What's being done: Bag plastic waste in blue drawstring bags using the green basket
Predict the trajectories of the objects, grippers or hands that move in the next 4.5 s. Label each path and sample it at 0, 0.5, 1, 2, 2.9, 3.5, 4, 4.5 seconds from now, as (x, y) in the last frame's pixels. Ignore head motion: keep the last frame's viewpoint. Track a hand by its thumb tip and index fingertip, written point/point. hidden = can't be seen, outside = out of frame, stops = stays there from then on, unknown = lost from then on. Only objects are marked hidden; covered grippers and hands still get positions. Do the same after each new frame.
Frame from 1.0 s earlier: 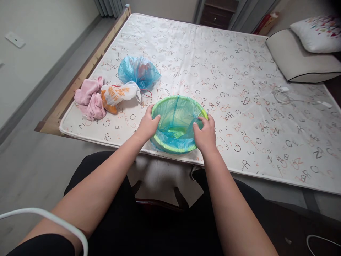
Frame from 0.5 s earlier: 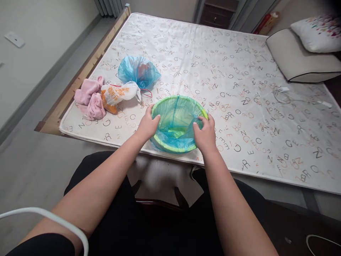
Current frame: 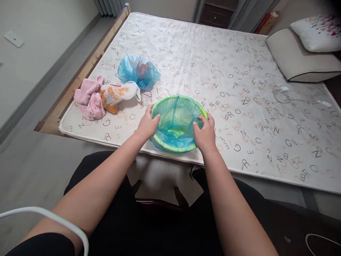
green plastic basket: (178, 124) (178, 124) (178, 124) (178, 124) (177, 124) (176, 126) (180, 144) (170, 139)
blue drawstring bag: (177, 126) (177, 126) (177, 125) (177, 125) (178, 125) (177, 128) (176, 146) (167, 142)
left hand: (159, 115)/(155, 104) (159, 116)/(155, 104) (158, 115)/(155, 103) (159, 116)/(155, 104) (159, 115)/(155, 103) (154, 119)/(153, 105) (159, 126)/(165, 112) (148, 132)/(148, 111)

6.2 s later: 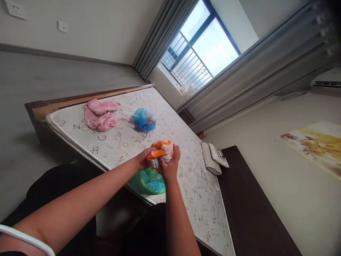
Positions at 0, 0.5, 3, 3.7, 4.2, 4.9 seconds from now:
green plastic basket: (148, 182) (148, 182) (160, 175) (175, 194) (176, 201) (170, 178)
blue drawstring bag: (148, 181) (148, 181) (148, 172) (154, 179) (151, 183) (136, 176)
orange and white plastic bag: (161, 153) (164, 160) (169, 183) stops
left hand: (163, 149)/(168, 150) (166, 156)/(166, 156) unknown

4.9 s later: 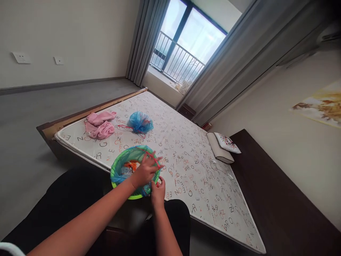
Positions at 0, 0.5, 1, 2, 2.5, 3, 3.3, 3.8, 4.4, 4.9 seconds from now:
blue drawstring bag: (133, 171) (142, 157) (147, 164) (157, 160) (160, 165) (166, 171) (167, 170) (164, 167) (170, 170) (175, 170)
orange and white plastic bag: (130, 168) (130, 168) (130, 168) (130, 168) (130, 168) (130, 168) (130, 168) (130, 168) (150, 162) (173, 167)
left hand: (154, 172)/(164, 169) (158, 177)/(167, 176) (146, 160)/(153, 159) (144, 166)/(149, 166) (154, 175)/(155, 179) (159, 180)/(158, 183) (157, 178)/(159, 182) (153, 174)/(157, 177) (155, 166)/(155, 162) (158, 165)/(155, 165)

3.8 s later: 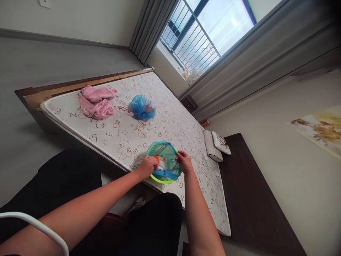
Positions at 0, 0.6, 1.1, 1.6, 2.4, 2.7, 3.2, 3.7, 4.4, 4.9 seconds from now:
blue drawstring bag: (165, 161) (173, 167) (180, 169) (189, 173) (181, 168) (175, 169) (189, 169) (191, 169) (192, 172) (191, 173)
orange and white plastic bag: (160, 161) (163, 163) (173, 167) (189, 173) hidden hidden hidden hidden hidden hidden
left hand: (153, 167)/(156, 170) (156, 159)/(157, 155) (162, 161)/(159, 160) (179, 146)/(180, 138) (182, 154)/(182, 152) (176, 152)/(179, 144) (191, 164)/(194, 157) (183, 157)/(188, 146) (192, 175)/(184, 176) (191, 175)/(187, 178)
right hand: (176, 153)/(178, 152) (205, 165)/(207, 161) (217, 178)/(218, 174) (214, 165)/(211, 161) (190, 156)/(184, 155) (177, 159)/(177, 159) (207, 154)/(203, 155) (211, 163)/(211, 155) (212, 166)/(213, 161) (221, 164)/(222, 159)

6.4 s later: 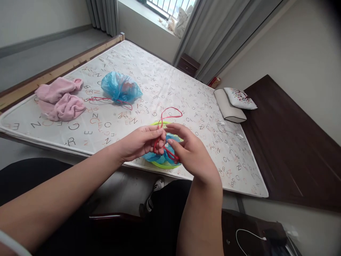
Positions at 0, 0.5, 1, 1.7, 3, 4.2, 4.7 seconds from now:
blue drawstring bag: (164, 151) (157, 154) (156, 149) (159, 147) (164, 145) (166, 137) (146, 128)
left hand: (165, 130)/(163, 139) (166, 138)/(164, 147) (163, 127)/(163, 132) (162, 126)/(158, 135) (165, 126)/(169, 128) (162, 136)/(163, 126) unknown
right hand: (170, 139)/(166, 127) (162, 143)/(159, 129) (165, 139)/(162, 128) (168, 137)/(164, 124) (180, 126)/(177, 125) (181, 122)/(176, 118) (150, 136)/(146, 128)

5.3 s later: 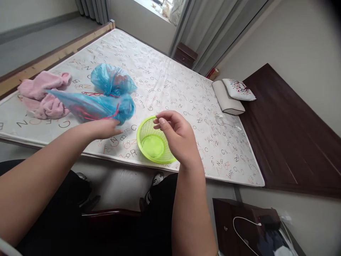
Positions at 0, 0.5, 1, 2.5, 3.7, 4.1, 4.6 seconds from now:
green plastic basket: (158, 140) (160, 140) (147, 140) (148, 138) (150, 138) (154, 139) (156, 142)
blue drawstring bag: (95, 107) (101, 123) (106, 117) stops
left hand: (125, 129)/(119, 125) (126, 148)/(126, 142) (126, 131)/(123, 124) (123, 142)/(120, 122) (127, 143)/(125, 122) (130, 144)/(131, 124) unknown
right hand: (160, 119)/(155, 118) (178, 130)/(181, 126) (171, 124)/(169, 124) (168, 122)/(166, 128) (170, 123)/(169, 129) (174, 124)/(173, 129) (171, 128)/(172, 131)

